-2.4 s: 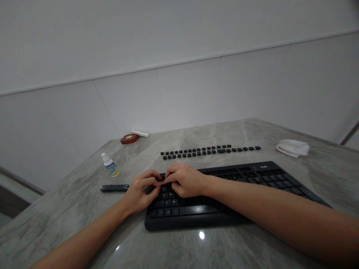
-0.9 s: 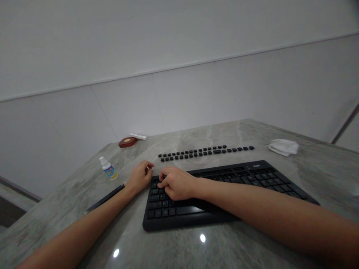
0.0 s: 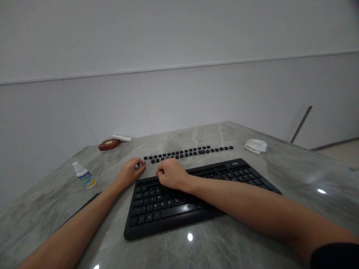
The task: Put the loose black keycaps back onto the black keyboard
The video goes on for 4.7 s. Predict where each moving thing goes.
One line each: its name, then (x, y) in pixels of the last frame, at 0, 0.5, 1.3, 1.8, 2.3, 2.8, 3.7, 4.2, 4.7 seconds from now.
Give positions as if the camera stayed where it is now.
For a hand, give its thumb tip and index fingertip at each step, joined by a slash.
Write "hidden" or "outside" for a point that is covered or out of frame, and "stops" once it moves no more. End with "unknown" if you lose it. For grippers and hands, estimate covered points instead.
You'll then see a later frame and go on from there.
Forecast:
black keycap: (140, 164) (145, 184) (149, 182) (147, 183) (149, 184) (148, 184) (144, 188) (144, 187) (144, 183)
left hand: (145, 166)/(144, 166) (146, 184)/(148, 181) (147, 186)/(150, 187) (146, 186)/(148, 190) (147, 188)/(150, 190) (147, 188)/(150, 189) (139, 188)/(149, 190) (137, 189)/(149, 189) (133, 186)/(145, 185)
right hand: (161, 172)/(157, 176) (159, 172)/(153, 172) (158, 180)/(151, 184) (150, 188)/(150, 187) (151, 188)/(151, 189) (151, 188)/(151, 188) (150, 190)/(151, 192) (151, 190)/(151, 191) (152, 184)/(150, 183)

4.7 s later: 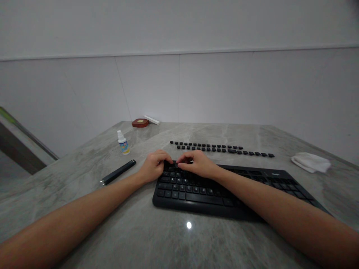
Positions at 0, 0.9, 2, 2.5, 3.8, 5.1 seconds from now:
left hand: (162, 163)/(172, 165) (164, 165)/(176, 172) (162, 166)/(176, 170) stops
right hand: (180, 166)/(177, 166) (179, 171)/(177, 173) (179, 171)/(180, 175) (177, 171)/(178, 173) (178, 166)/(178, 166) (177, 170)/(177, 173)

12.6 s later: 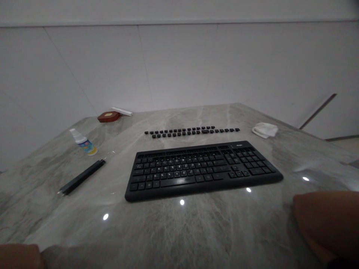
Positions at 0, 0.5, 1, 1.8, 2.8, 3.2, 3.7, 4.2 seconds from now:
black keycap: (154, 136) (154, 136) (154, 136) (154, 136) (152, 137) (151, 153) (149, 157) (151, 157)

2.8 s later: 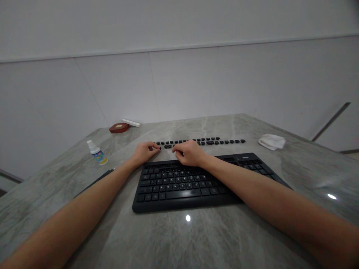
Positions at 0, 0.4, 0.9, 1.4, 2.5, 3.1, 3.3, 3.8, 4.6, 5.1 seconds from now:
black keycap: (159, 148) (158, 165) (157, 169) (159, 169) hidden hidden hidden hidden hidden hidden
black keycap: (166, 147) (166, 147) (166, 147) (166, 147) (166, 147) (166, 147) (166, 147) (162, 148) (167, 162) (168, 163)
left hand: (159, 149)/(160, 148) (161, 165)/(162, 165) (161, 170)/(160, 173) (160, 171)/(159, 175) (162, 171)/(157, 181) (154, 148)/(153, 151) (161, 148)/(162, 147) (162, 151)/(165, 149) (166, 169)/(167, 172) (166, 168)/(170, 167)
right hand: (177, 151)/(173, 152) (174, 159)/(170, 158) (173, 168)/(167, 167) (172, 171)/(163, 171) (167, 178)/(168, 179) (171, 166)/(168, 169) (171, 167)/(168, 170) (171, 167)/(168, 169) (175, 161)/(170, 164) (175, 162)/(169, 165)

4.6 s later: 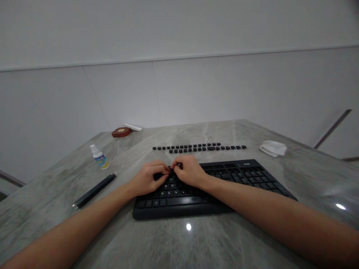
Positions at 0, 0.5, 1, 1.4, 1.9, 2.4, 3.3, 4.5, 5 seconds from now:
left hand: (167, 175)/(169, 178) (167, 174)/(171, 173) (167, 175)/(170, 177) (168, 175)/(168, 179) (167, 176)/(167, 180) (166, 176)/(168, 181) (166, 177)/(167, 182) (166, 176)/(165, 183) (167, 177)/(165, 185)
right hand: (176, 167)/(171, 170) (176, 167)/(171, 170) (176, 168)/(171, 171) (176, 168)/(171, 171) (176, 171)/(170, 176) (175, 174)/(170, 180) (175, 175)/(171, 180) (173, 176)/(173, 182) (172, 177)/(172, 181)

